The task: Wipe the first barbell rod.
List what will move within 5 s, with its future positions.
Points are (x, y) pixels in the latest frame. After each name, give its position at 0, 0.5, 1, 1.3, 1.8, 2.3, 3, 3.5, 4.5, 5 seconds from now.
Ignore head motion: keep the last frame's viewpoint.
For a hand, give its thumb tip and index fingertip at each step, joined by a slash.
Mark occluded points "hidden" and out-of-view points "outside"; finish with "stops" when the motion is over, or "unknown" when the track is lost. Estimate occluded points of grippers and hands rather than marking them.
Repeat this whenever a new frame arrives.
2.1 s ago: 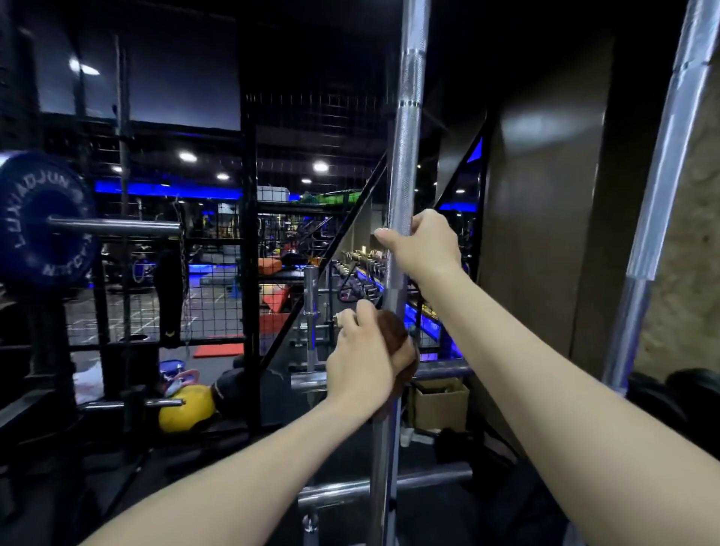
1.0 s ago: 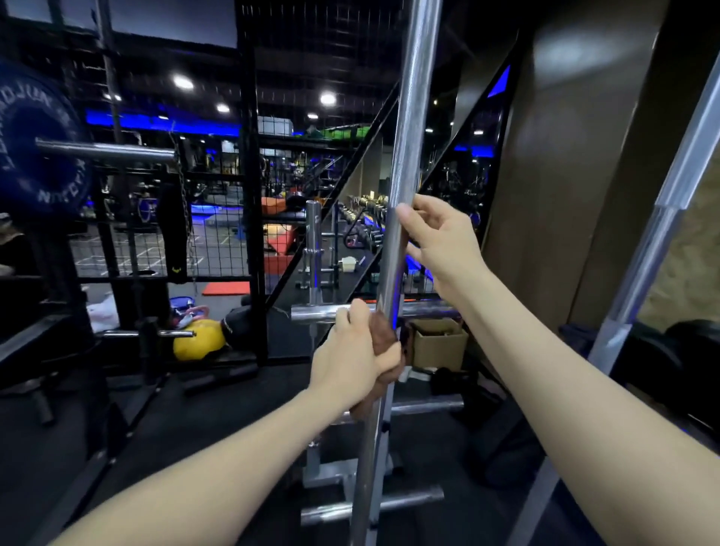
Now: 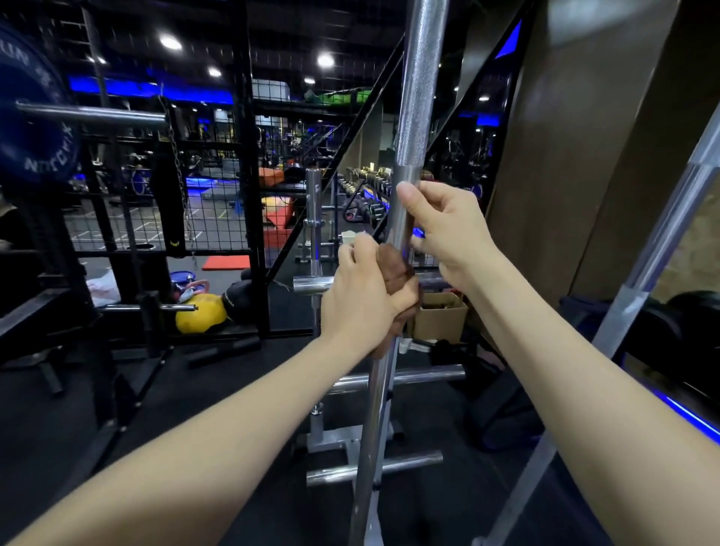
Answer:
brown cleaning cloth: (396, 290) (387, 357) (395, 344) (386, 376) (385, 390) (398, 342) (397, 344) (382, 431) (392, 413) (378, 469)
left hand: (416, 274)/(376, 259) (402, 345)/(369, 329) (413, 339)/(376, 322) (402, 356)/(369, 344) (406, 395)/(371, 368) (429, 344)/(382, 313) (423, 355)/(381, 318) (406, 439)/(367, 401) (419, 414)/(384, 379) (401, 471)/(371, 426)
right hand: (398, 183)/(401, 213) (399, 182)/(413, 214) (408, 183)/(413, 213) (392, 221)/(408, 244) (392, 248)/(397, 261) (393, 249)/(414, 274) (383, 297)/(399, 313) (390, 292)/(395, 298) (395, 295)/(393, 299) (400, 299)/(395, 300)

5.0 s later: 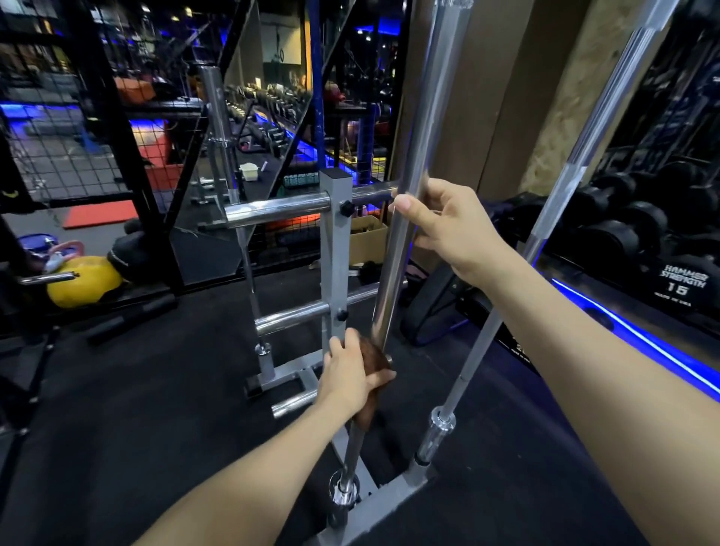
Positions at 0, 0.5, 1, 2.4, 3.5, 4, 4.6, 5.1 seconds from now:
brown cleaning cloth: (372, 374) (382, 345) (377, 356) (388, 328) (379, 375) (378, 388) (371, 402) (370, 409)
left hand: (396, 369)/(357, 339) (409, 347)/(366, 320) (400, 356)/(363, 334) (402, 322)/(366, 295) (390, 370)/(357, 355) (386, 377)/(354, 362) (384, 388)/(354, 378) (384, 398)/(354, 386)
right hand: (393, 193)/(391, 194) (395, 198)/(393, 201) (382, 271)/(381, 276) (382, 296)/(385, 314) (374, 292)/(379, 292) (375, 294)/(380, 292) (373, 295)/(379, 293) (371, 289)/(377, 290)

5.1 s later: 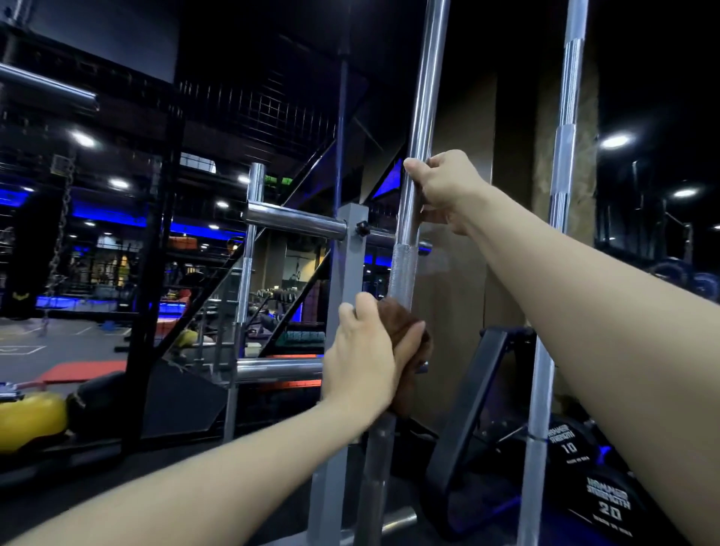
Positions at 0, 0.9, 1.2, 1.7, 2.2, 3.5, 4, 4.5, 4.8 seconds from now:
brown cleaning cloth: (405, 349) (416, 280) (406, 327) (404, 365) (402, 368) (399, 350) (399, 386) (395, 406) (396, 387)
left hand: (426, 313)/(381, 307) (428, 240)/(389, 242) (424, 286)/(381, 284) (421, 330)/(377, 327) (424, 326)/(378, 320) (420, 312)/(375, 298) (416, 351)/(371, 339) (416, 380)/(368, 363) (418, 349)/(374, 347)
right hand: (401, 157)/(407, 174) (406, 146)/(402, 176) (404, 151)/(405, 172) (407, 153)/(409, 174) (408, 154)/(407, 174) (399, 170)/(413, 186) (403, 173)/(410, 187) (402, 183)/(410, 194) (405, 187)/(417, 198)

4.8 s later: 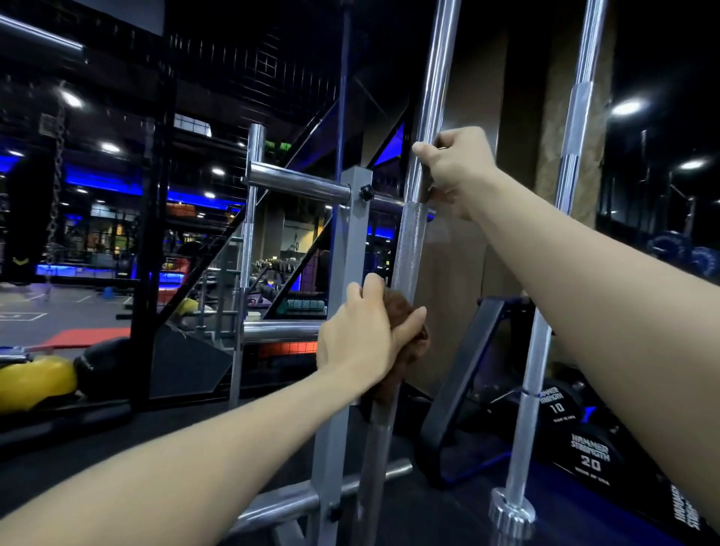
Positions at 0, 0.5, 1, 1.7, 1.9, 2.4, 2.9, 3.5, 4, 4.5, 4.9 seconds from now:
brown cleaning cloth: (402, 340) (408, 285) (400, 322) (406, 333) (397, 380) (399, 380) (404, 357) (394, 411) (396, 394) (394, 393) (380, 463)
left hand: (424, 304)/(380, 302) (425, 244)/(381, 247) (423, 282)/(377, 279) (423, 294)/(381, 288) (414, 345)/(372, 330) (413, 345)/(373, 331) (417, 322)/(375, 310) (408, 378)/(367, 370) (411, 359)/(372, 351) (411, 354)/(373, 351) (400, 419)/(359, 413)
right hand: (414, 143)/(426, 155) (413, 145)/(434, 162) (413, 147)/(428, 166) (409, 189)/(409, 194) (406, 215)/(409, 209) (408, 227)/(404, 230) (409, 229)/(403, 230) (400, 259)/(394, 255) (398, 292)/(393, 289) (399, 292)/(391, 288) (395, 294)/(387, 296)

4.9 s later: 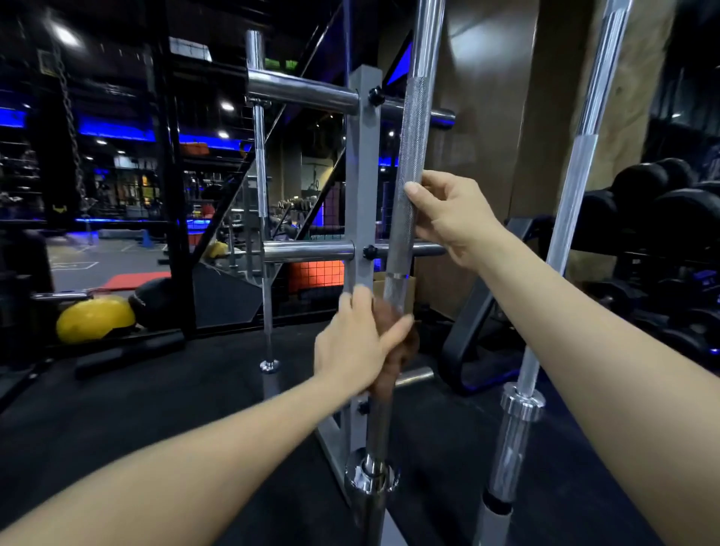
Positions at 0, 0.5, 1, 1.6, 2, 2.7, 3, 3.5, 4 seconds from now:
brown cleaning cloth: (393, 347) (387, 370) (390, 373) (359, 329) (389, 310) (360, 329) (365, 339) (404, 233) (388, 239)
left hand: (411, 309)/(372, 306) (407, 339)/(368, 334) (407, 344)/(367, 334) (348, 248)/(343, 270) (355, 246)/(409, 274) (319, 253)/(374, 288) (329, 262)/(399, 298) (346, 274)/(362, 272) (401, 339)/(401, 310)
right hand: (402, 188)/(393, 189) (403, 189)/(393, 182) (406, 188)/(395, 181) (412, 249)/(396, 238) (383, 314)/(371, 256) (335, 318)/(330, 281) (343, 343)/(352, 270) (403, 232)/(416, 178) (373, 271)/(374, 223)

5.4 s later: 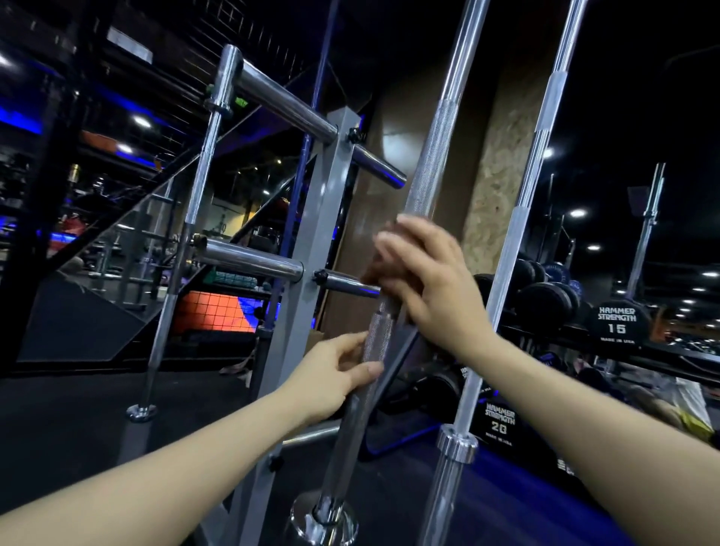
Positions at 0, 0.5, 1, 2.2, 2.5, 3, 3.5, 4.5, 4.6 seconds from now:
brown cleaning cloth: (394, 268) (378, 292) (385, 281) (384, 274) (377, 319) (374, 362) (354, 404) (367, 350) (360, 404)
left hand: (381, 367)/(386, 337) (368, 398)/(375, 368) (368, 399)/(367, 366) (365, 400)/(358, 367) (364, 485)/(351, 447) (359, 481)/(346, 452) (357, 480)/(344, 458) (340, 507)/(328, 486) (338, 506)/(327, 491)
right hand: (384, 273)/(383, 233) (368, 300)/(373, 261) (362, 278)/(371, 245) (372, 283)/(381, 244) (360, 338)/(357, 293) (333, 389)/(329, 355) (334, 430)/(330, 400) (348, 378)/(349, 346) (333, 425)/(330, 398)

